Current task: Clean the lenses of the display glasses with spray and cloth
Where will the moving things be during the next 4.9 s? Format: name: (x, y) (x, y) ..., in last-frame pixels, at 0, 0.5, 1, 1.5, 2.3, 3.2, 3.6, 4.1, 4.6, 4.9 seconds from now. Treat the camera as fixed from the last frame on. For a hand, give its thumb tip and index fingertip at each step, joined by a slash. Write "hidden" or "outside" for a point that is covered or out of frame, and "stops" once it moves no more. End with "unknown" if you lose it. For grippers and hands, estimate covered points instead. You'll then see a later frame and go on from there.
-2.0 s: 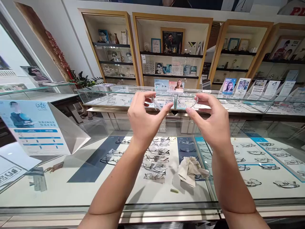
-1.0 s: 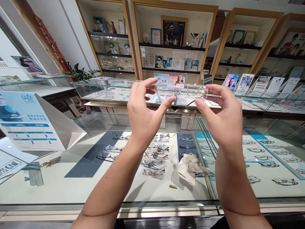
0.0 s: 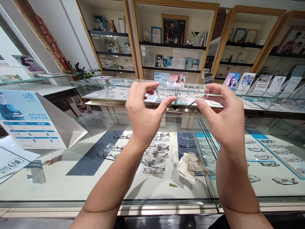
thin-rimmed clear eyeglasses: (181, 94) (180, 93) (179, 94) (179, 93) (180, 90) (177, 85) stops
left hand: (177, 96)/(163, 85) (176, 96)/(161, 85) (177, 97)/(160, 84) (175, 96)/(160, 83) (174, 96)/(159, 83) (171, 97)/(147, 76) (171, 97)/(148, 75) (171, 96)/(150, 73) (171, 96)/(149, 70) (170, 96)/(149, 73)
right hand: (199, 100)/(202, 88) (198, 101)/(200, 89) (197, 102)/(197, 90) (197, 101)/(198, 90) (200, 99)/(203, 83) (203, 96)/(203, 83) (207, 93)/(204, 84) (212, 91)/(204, 86) stops

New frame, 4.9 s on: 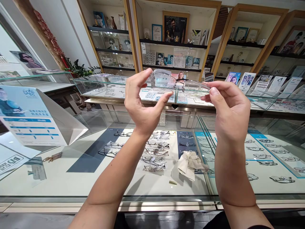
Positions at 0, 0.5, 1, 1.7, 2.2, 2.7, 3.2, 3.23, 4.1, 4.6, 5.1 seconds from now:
thin-rimmed clear eyeglasses: (180, 82) (181, 83) (181, 83) (181, 93) (184, 102) (185, 95) (177, 94) (178, 98) (159, 137) stops
black round-framed eyeglasses: (123, 134) (123, 134) (123, 134) (123, 134) (123, 134) (123, 134) (123, 134) (123, 134) (123, 134) (123, 134) (118, 144)
left hand: (172, 94)/(151, 70) (173, 93)/(154, 68) (175, 95)/(155, 68) (181, 101)/(170, 78) (186, 110)/(181, 81) (175, 96)/(170, 92) (186, 101)/(179, 107) (185, 101)/(178, 107) (147, 133)/(147, 134) (124, 143)/(125, 140) (120, 142)/(123, 139)
right hand: (212, 89)/(205, 86) (211, 90)/(204, 84) (211, 90)/(206, 85) (202, 94)/(198, 90) (188, 103)/(186, 107) (190, 97)/(190, 101) (181, 103)/(175, 106) (180, 104)/(175, 106) (179, 112)/(192, 124) (178, 115)/(191, 128) (177, 115)/(190, 129)

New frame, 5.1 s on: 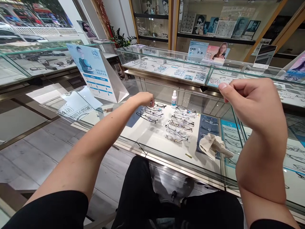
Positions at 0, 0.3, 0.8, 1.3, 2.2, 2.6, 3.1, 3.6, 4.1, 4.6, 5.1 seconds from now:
black round-framed eyeglasses: (157, 104) (158, 104) (157, 97) (210, 99) (210, 101) (208, 102) (214, 103) (208, 98) (211, 98) (211, 100) (211, 102)
left hand: (150, 108)/(152, 107) (154, 104)/(156, 103) (154, 94)/(153, 94) (205, 97)/(199, 98) (205, 105)/(199, 106) (203, 105)/(198, 106) (207, 108)/(201, 109) (200, 99)/(192, 100) (203, 104)/(196, 105) (192, 98)/(191, 95) (176, 101)/(173, 93)
right hand: (222, 87)/(234, 106) (219, 84)/(233, 106) (230, 82)/(238, 106) (205, 100)/(213, 109) (205, 104)/(205, 108) (224, 100)/(224, 99) (205, 105)/(208, 95) (211, 110)/(213, 96) (196, 110)/(197, 102) (200, 108)/(199, 103) (203, 107)/(201, 103)

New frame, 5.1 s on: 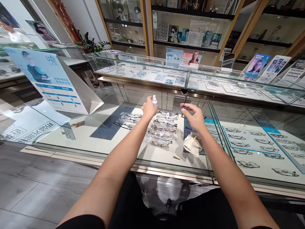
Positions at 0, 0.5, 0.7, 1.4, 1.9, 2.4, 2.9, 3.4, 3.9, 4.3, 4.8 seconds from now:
black round-framed eyeglasses: (184, 104) (185, 103) (185, 103) (186, 103) (182, 108) (179, 109) (179, 110) (185, 105) (190, 102) (189, 103) (199, 99)
small white spray bottle: (154, 102) (158, 98) (155, 99) (164, 100) (169, 105) (171, 107) (172, 107) (160, 100) (153, 96) (154, 101) (159, 101)
left hand: (157, 106)/(153, 99) (160, 94)/(162, 94) (152, 83)/(160, 100) (167, 90)/(166, 93) (169, 92)/(172, 107) (174, 100)/(173, 109) (175, 99)/(173, 109) (181, 106)/(176, 114) (155, 100)/(154, 100) (154, 104)/(154, 102) (172, 102)/(171, 101)
right hand: (182, 109)/(180, 106) (183, 108)/(181, 105) (183, 109)/(180, 105) (184, 107)/(182, 104) (182, 107)/(179, 111) (179, 110)/(175, 114) (180, 109)/(176, 113) (186, 104)/(183, 105) (191, 102)/(188, 103) (190, 101)/(188, 103) (200, 97)/(197, 98)

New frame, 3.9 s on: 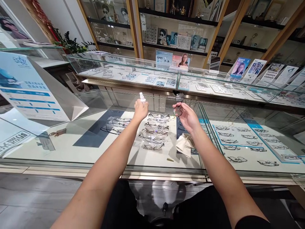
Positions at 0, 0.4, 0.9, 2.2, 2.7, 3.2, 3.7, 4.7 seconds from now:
black round-framed eyeglasses: (179, 104) (179, 105) (188, 100) (188, 100) (179, 104) (178, 104) (175, 104) (175, 107)
small white spray bottle: (142, 99) (143, 104) (146, 105) stops
cream cleaning cloth: (185, 144) (185, 144) (185, 144) (177, 121) (171, 113) (171, 123) (170, 122) (174, 126)
left hand: (145, 103)/(145, 103) (145, 107)/(144, 105) (162, 104)/(161, 103) (173, 107)/(171, 110) (169, 102)/(167, 106) (176, 112)/(172, 111) (177, 114)/(176, 114) (176, 108)/(175, 116)
right hand: (180, 104)/(178, 105) (180, 103)/(178, 105) (189, 98)/(187, 100) (189, 98)/(187, 100) (181, 102)/(178, 104) (178, 106)/(174, 107) (176, 107)/(172, 108) (175, 108)/(170, 109)

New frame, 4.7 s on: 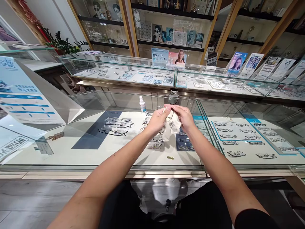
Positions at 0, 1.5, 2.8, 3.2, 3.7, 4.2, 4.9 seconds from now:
black round-framed eyeglasses: (172, 105) (173, 100) (167, 113) (167, 112) (168, 112) (168, 113) (193, 91)
cream cleaning cloth: (171, 125) (163, 111) (168, 111) (168, 111) (168, 109) (166, 111) (191, 151)
left hand: (173, 106)/(172, 115) (157, 95)/(162, 99) (165, 101)/(165, 108) (170, 107)/(167, 108) (170, 107)/(167, 105) (160, 96)/(163, 104) (188, 127)/(186, 133)
right hand: (171, 107)/(167, 108) (175, 104)/(172, 106) (167, 112)/(166, 117) (166, 112)/(165, 118) (169, 109)/(167, 115) (169, 109)/(167, 114) (194, 93)/(191, 98)

